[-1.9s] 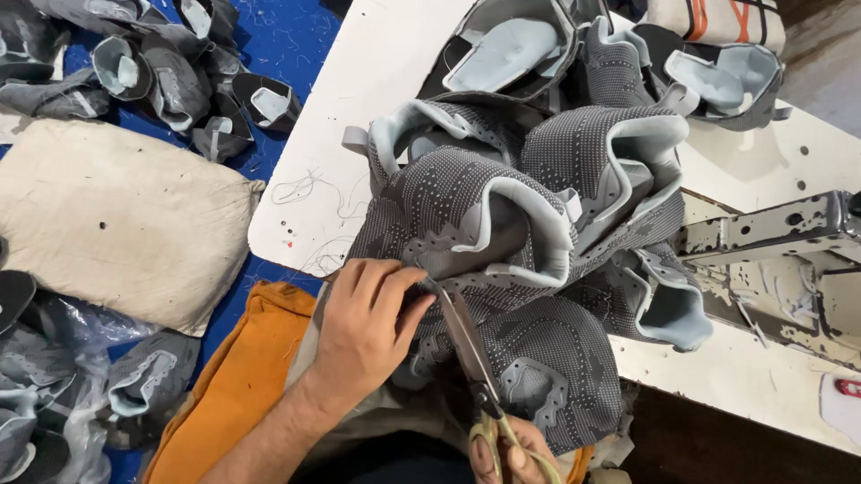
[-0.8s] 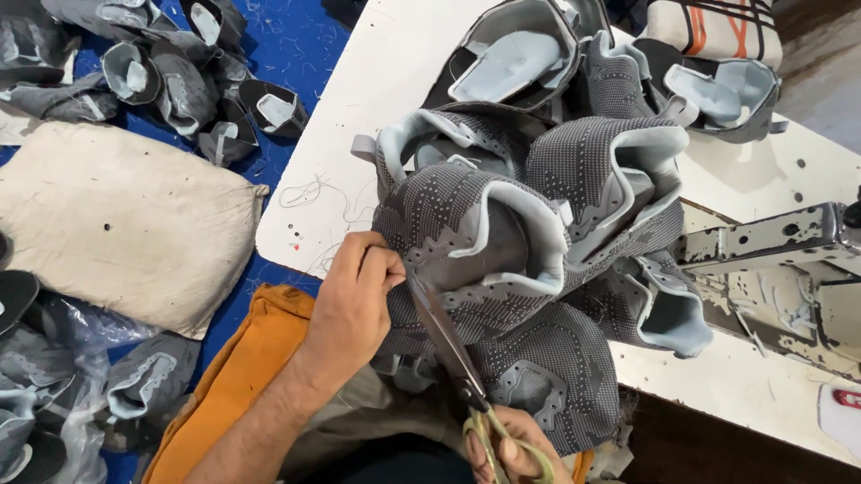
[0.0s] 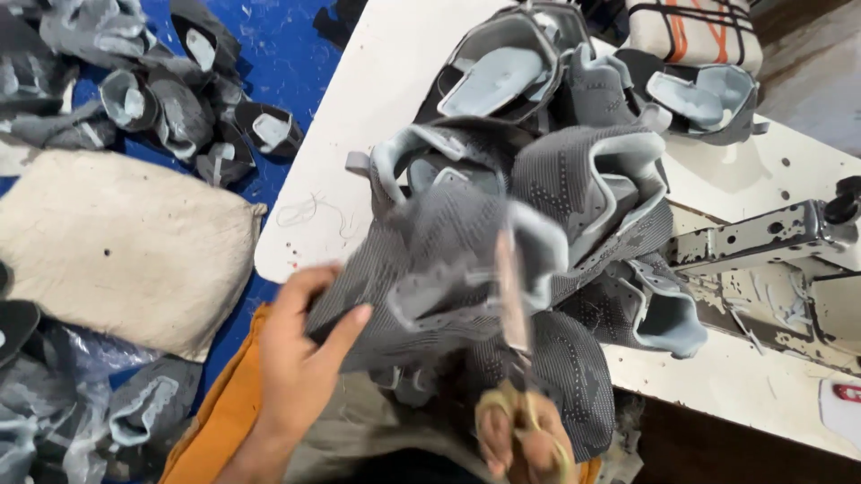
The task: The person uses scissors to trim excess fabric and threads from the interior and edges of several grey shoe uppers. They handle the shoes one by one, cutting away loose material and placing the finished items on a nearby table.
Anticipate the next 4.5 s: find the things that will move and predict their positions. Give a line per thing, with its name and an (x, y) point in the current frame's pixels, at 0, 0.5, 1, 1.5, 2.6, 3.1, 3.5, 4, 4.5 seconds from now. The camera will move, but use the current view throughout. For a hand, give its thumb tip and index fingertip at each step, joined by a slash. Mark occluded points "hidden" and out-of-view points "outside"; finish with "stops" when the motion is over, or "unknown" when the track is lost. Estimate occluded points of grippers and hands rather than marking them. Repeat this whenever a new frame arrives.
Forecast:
scissors with brass handles: (518, 366) (495, 429) (459, 412) (458, 391) (424, 367) (477, 440) (477, 420) (475, 408) (476, 412)
grey knit shoe upper: (437, 276) (445, 243) (442, 252) (445, 252) (424, 276) (418, 279) (433, 289) stops
left hand: (364, 312)/(334, 277) (433, 354)/(427, 331) (401, 289)/(418, 273) (383, 272)/(387, 273) (353, 278)/(342, 284) (428, 303)/(447, 269) (448, 286)/(443, 279) (425, 285)/(427, 280) (415, 291)/(414, 289)
right hand: (559, 460)/(516, 442) outside/(472, 479) (495, 478)/(465, 465) (507, 434)/(469, 458) (477, 409)/(441, 442) outside/(469, 473) (517, 482)/(479, 449) (516, 473)/(474, 468) (511, 467)/(479, 471)

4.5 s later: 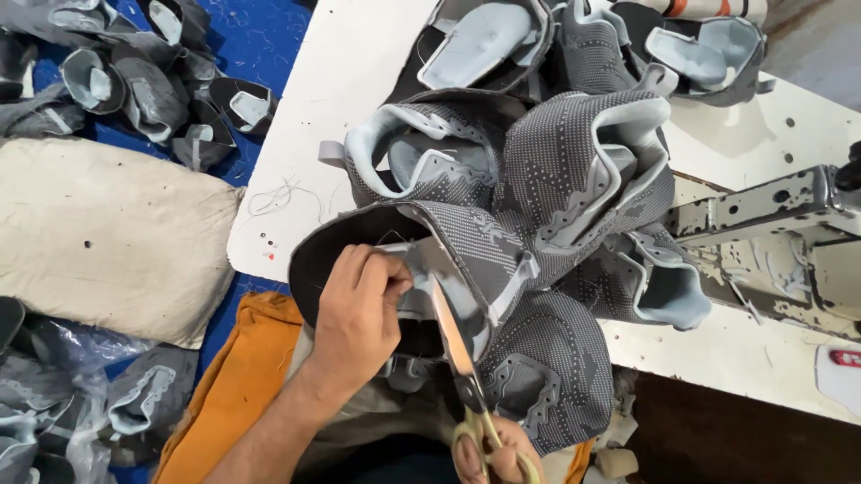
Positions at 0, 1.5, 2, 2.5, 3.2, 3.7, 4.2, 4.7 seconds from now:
scissors with brass handles: (470, 391) hidden (472, 402) (477, 397) (487, 388) (508, 364) (486, 419) (454, 386)
grey knit shoe upper: (410, 278) (336, 246) hidden hidden hidden hidden hidden hidden
grey knit shoe upper: hidden (445, 311) (445, 311) (419, 269) (449, 233) (450, 239) (439, 255) (446, 257)
left hand: (396, 278)/(394, 278) (296, 339)/(304, 297) (336, 272)/(321, 238) (365, 300)/(329, 264) (442, 310)/(426, 261) (383, 314)/(395, 285) (398, 348)/(390, 297) (403, 340)/(382, 310)

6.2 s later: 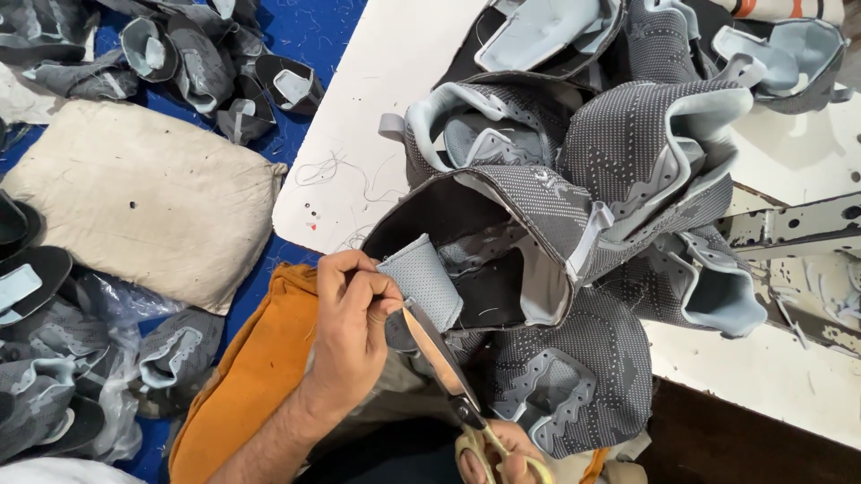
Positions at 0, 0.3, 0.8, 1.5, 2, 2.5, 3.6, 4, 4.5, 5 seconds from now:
scissors with brass handles: (467, 410) (457, 398) (465, 413) (471, 407) (478, 426) (471, 417) (517, 400) (482, 407) (471, 414) (533, 420)
grey knit shoe upper: (478, 253) (477, 250) (480, 251) (476, 253) (479, 252) (477, 252) (472, 259) (474, 248) (466, 253) (459, 258)
left hand: (395, 290)/(392, 295) (393, 289)/(391, 294) (387, 293)/(391, 302) (325, 276)/(331, 260) (368, 298)/(379, 290) (372, 303)/(383, 298) (382, 296)/(376, 287) (367, 282)/(370, 273) (363, 280)/(366, 271) (438, 340)/(431, 274)
right hand: (524, 455)/(474, 466) (508, 454)/(467, 461) (523, 467)/(465, 460) (517, 467)/(469, 464) (515, 467)/(478, 468) (524, 475)/(467, 460) (502, 471)/(505, 414) (454, 463)/(498, 415) (456, 465)/(481, 448) (503, 462)/(508, 457)

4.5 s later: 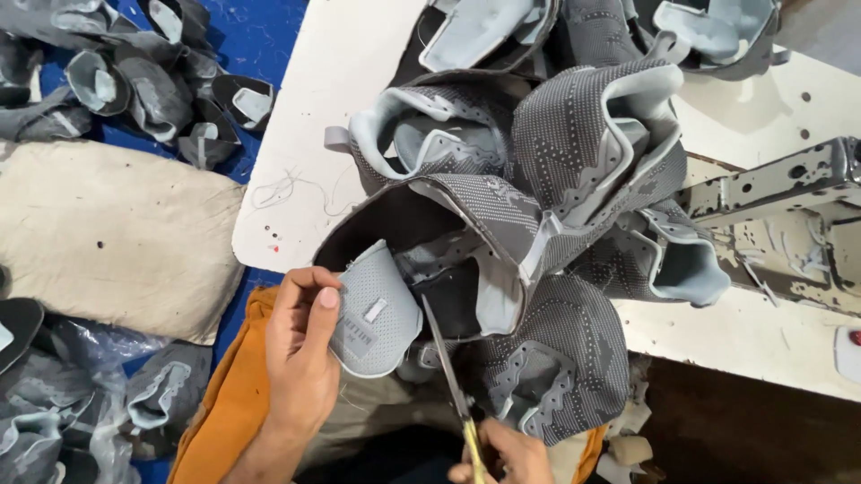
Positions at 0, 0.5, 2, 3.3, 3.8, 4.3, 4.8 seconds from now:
scissors with brass handles: (465, 417) (528, 415) (503, 374) (463, 423) (476, 417) (495, 409) (491, 410)
grey knit shoe upper: hidden hidden hidden (440, 280) (383, 231) (430, 257) (425, 257)
left hand: (332, 297)/(335, 287) (410, 348)/(395, 284) (370, 361)/(357, 332) (300, 254)/(294, 244) (337, 335)/(311, 295) (403, 315)/(387, 282) (433, 295)/(434, 289)
right hand: (454, 470)/(479, 450) (504, 461)/(508, 456) (485, 417)/(485, 397) (466, 434)/(470, 428) unknown

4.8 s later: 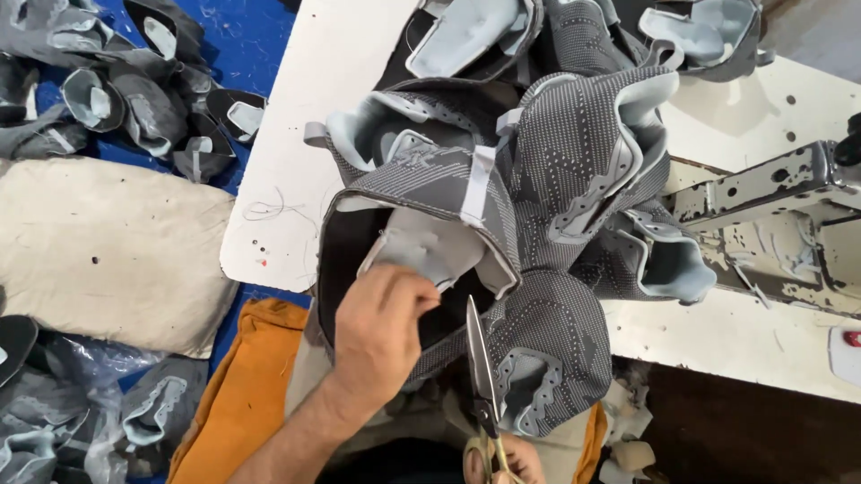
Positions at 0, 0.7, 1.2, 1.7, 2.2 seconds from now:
scissors with brass handles: (487, 414) (488, 414) (497, 409) (495, 389) (506, 400)
grey knit shoe upper: (417, 262) (423, 254) (434, 271) (433, 272) (442, 274)
left hand: (425, 300)/(426, 294) (419, 290)/(425, 287) (335, 273)/(323, 262) (364, 328)/(384, 304) (370, 357)/(368, 294)
right hand: (503, 470)/(488, 459) (504, 480)/(485, 478) (520, 475)/(489, 461) (517, 452)/(477, 442) (532, 469)/(492, 457)

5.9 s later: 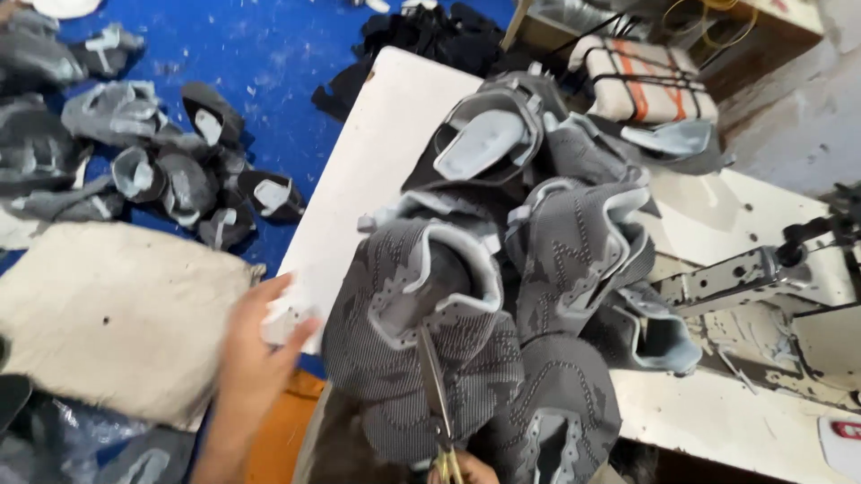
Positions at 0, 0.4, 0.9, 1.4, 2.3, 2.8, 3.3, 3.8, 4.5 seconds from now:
scissors with brass handles: (443, 433) (473, 444) (475, 441) (472, 457) (461, 453) (492, 447) (376, 414) (384, 384) (463, 449)
grey knit shoe upper: (410, 307) (127, 262) hidden hidden hidden hidden hidden hidden hidden
grey knit shoe upper: (437, 417) (437, 417) (437, 417) (383, 374) (334, 318) (363, 252) (305, 226) (223, 282) (413, 305)
left hand: (310, 317)/(279, 275) (299, 327)/(246, 287) (375, 334)/(325, 290) (352, 391)/(326, 363) (359, 387)/(334, 310) (307, 290)/(307, 281) (277, 305)/(289, 258) (160, 358)/(168, 277) (381, 376)/(354, 327)
right hand: (444, 473)/(443, 457) (458, 477)/(460, 468) outside outside outside outside (419, 436)/(361, 463) (424, 401)/(387, 429) outside/(446, 480)

